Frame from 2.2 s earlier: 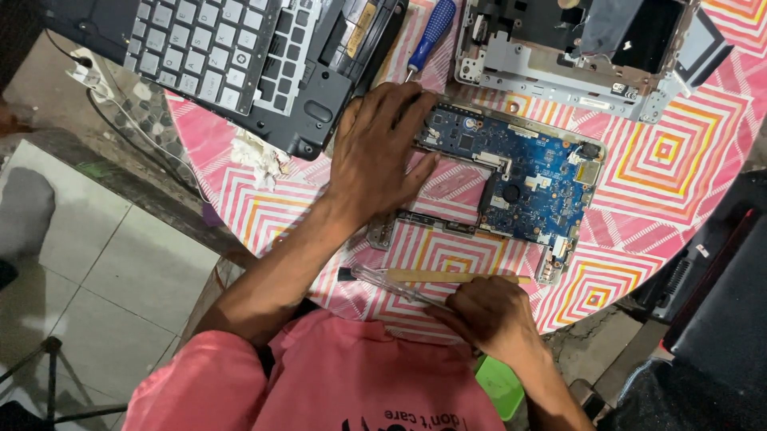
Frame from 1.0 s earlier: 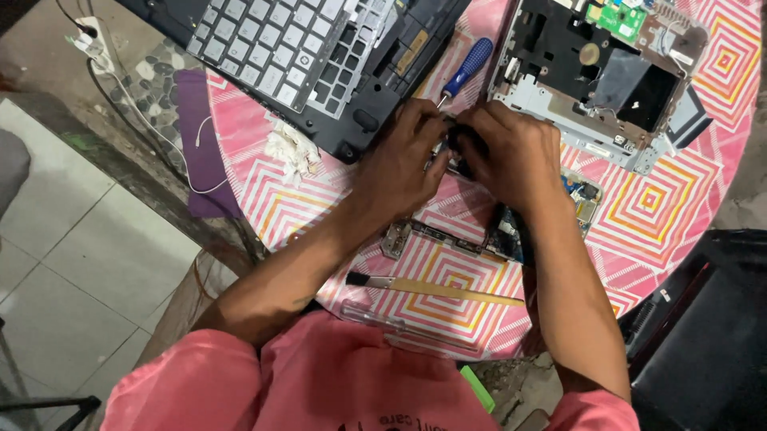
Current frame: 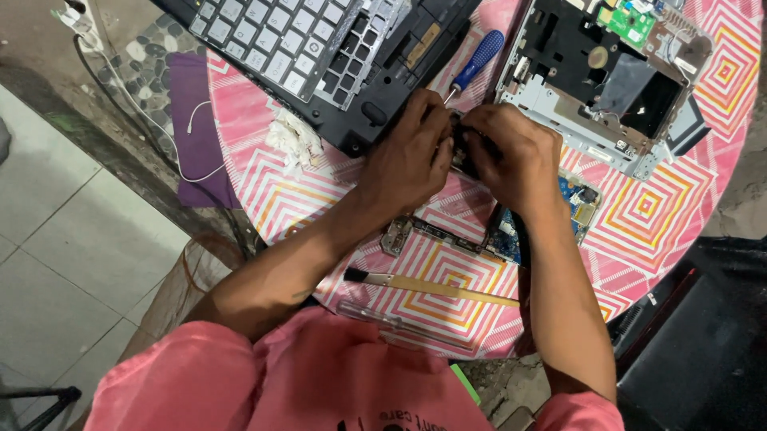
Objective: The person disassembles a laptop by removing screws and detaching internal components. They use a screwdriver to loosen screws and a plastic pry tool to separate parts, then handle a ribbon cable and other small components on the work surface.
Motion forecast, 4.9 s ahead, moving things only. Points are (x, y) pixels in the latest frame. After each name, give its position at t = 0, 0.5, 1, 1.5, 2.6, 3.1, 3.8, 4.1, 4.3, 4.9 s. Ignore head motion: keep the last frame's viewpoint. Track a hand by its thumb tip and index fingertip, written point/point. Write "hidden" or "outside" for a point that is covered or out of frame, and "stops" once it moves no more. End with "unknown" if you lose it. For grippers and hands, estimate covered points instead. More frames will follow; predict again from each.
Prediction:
left hand: (448, 141)/(442, 141) (450, 145)/(450, 129) (444, 141)/(458, 107) (444, 136)/(459, 96) (433, 142)/(459, 102) (432, 138)/(458, 109) (435, 142)/(451, 127) (437, 140)/(452, 125) (438, 143)/(451, 127) (447, 142)/(463, 114)

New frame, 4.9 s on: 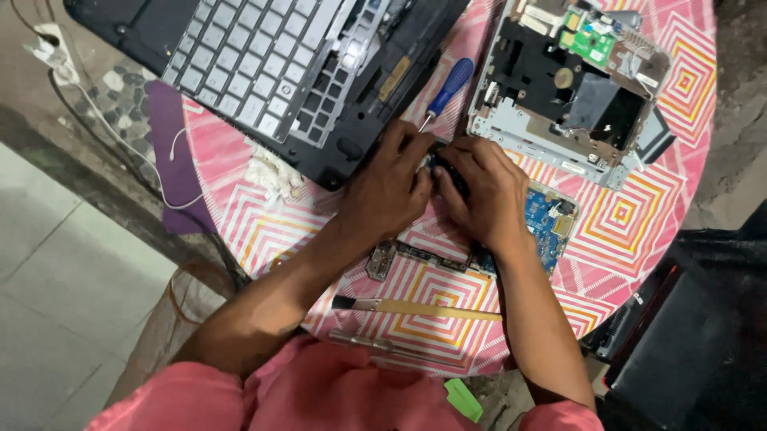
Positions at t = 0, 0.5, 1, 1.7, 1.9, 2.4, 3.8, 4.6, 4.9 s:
left hand: (423, 168)/(437, 141) (431, 171)/(440, 143) (433, 169)/(444, 143) (447, 169)/(452, 152) (449, 168)/(454, 152) (447, 171)/(452, 153) (445, 174)/(451, 151) (444, 168)/(452, 153) (446, 168)/(451, 154)
right hand: (437, 166)/(440, 153) (451, 170)/(450, 148) (460, 178)/(458, 154) stops

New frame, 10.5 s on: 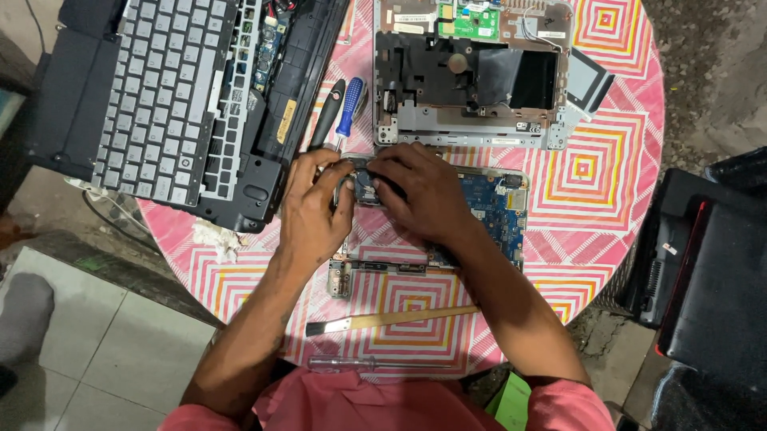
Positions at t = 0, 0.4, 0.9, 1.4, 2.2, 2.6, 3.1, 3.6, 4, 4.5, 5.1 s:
left hand: (346, 181)/(351, 169) (347, 182)/(353, 167) (350, 182)/(354, 178) (351, 186)/(356, 179) (358, 191)/(357, 180) (359, 193)/(357, 181) (352, 190)/(356, 183) (357, 190)/(355, 181) (359, 192)/(355, 177) stops

